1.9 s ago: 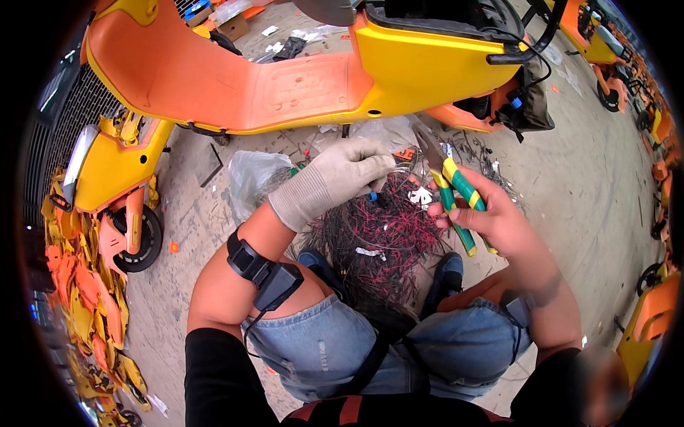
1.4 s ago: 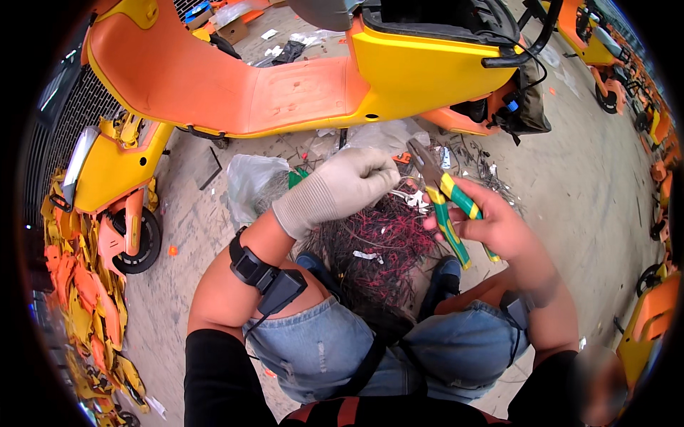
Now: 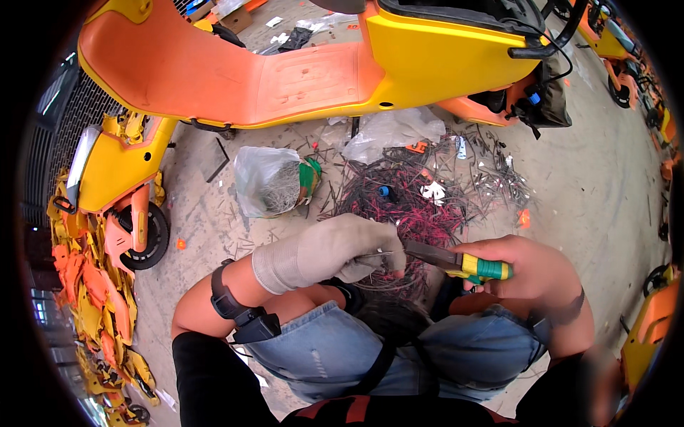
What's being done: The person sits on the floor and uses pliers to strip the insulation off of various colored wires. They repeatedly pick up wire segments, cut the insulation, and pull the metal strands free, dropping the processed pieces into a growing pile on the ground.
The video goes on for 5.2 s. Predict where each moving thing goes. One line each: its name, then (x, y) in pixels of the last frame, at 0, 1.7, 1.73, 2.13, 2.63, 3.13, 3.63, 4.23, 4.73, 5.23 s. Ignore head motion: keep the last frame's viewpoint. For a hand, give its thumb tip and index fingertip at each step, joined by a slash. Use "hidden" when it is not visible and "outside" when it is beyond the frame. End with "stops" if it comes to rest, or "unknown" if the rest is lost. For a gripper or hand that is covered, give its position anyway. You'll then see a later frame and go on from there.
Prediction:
green and yellow pliers: (462, 264) (475, 195) (476, 198) (482, 183) (507, 204) (461, 229) (477, 212) (500, 201) stops
silver wire strands: (383, 256) (398, 249) (400, 249) (406, 202) (421, 204) (398, 200) (371, 169) (399, 163) (437, 135) (436, 151)
left hand: (395, 254)/(392, 272) (406, 194)/(404, 211) (405, 194)/(404, 211) (410, 187)/(414, 204) (424, 210)/(422, 201) (371, 105)/(413, 111) (287, 98)/(304, 91) (305, 112)/(318, 110) (424, 165)/(434, 118) (387, 138)/(381, 143)
right hand: (494, 292)/(450, 256) (490, 236)/(477, 187) (490, 235)/(477, 187) (501, 228)/(476, 171) (486, 194)/(470, 167) (427, 233)/(413, 225) (451, 217)/(451, 221) (474, 193)/(472, 197) (476, 192)/(476, 197) (479, 197)/(477, 199)

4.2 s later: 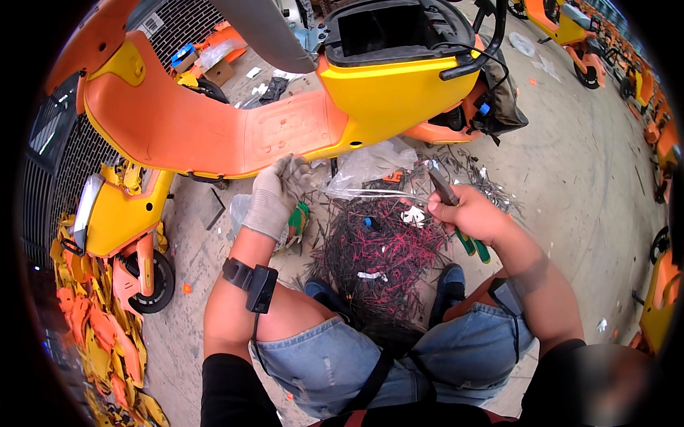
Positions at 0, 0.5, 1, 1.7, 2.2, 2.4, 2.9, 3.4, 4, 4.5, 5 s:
green and yellow pliers: (456, 209) (457, 205) (460, 209) (446, 197) (438, 204) (437, 204) (433, 211) (439, 203) (439, 196) (445, 199) (449, 198)
silver wire strands: (363, 193) (390, 163) (392, 177) (396, 125) (401, 159) (395, 159) (390, 163) (393, 160) (247, 130) (215, 234) hidden
left hand: (283, 160)/(293, 158) (377, 190)/(378, 151) (349, 173)/(346, 179) (343, 172)/(351, 183) (414, 209)/(419, 213) (418, 213)/(417, 202) (422, 229)/(421, 199) (405, 225)/(404, 236) (267, 169)/(270, 181) (238, 240)/(235, 238) (273, 233)/(273, 223)
right hand: (430, 207)/(431, 211) (432, 206)/(434, 210) (435, 209)/(436, 211) (421, 189)/(419, 194) (415, 185)/(411, 191) (412, 188)/(407, 195) (408, 194)/(401, 200) (415, 185)/(409, 186) (418, 176)/(411, 175) (426, 180)/(422, 179) (428, 187)/(426, 183)

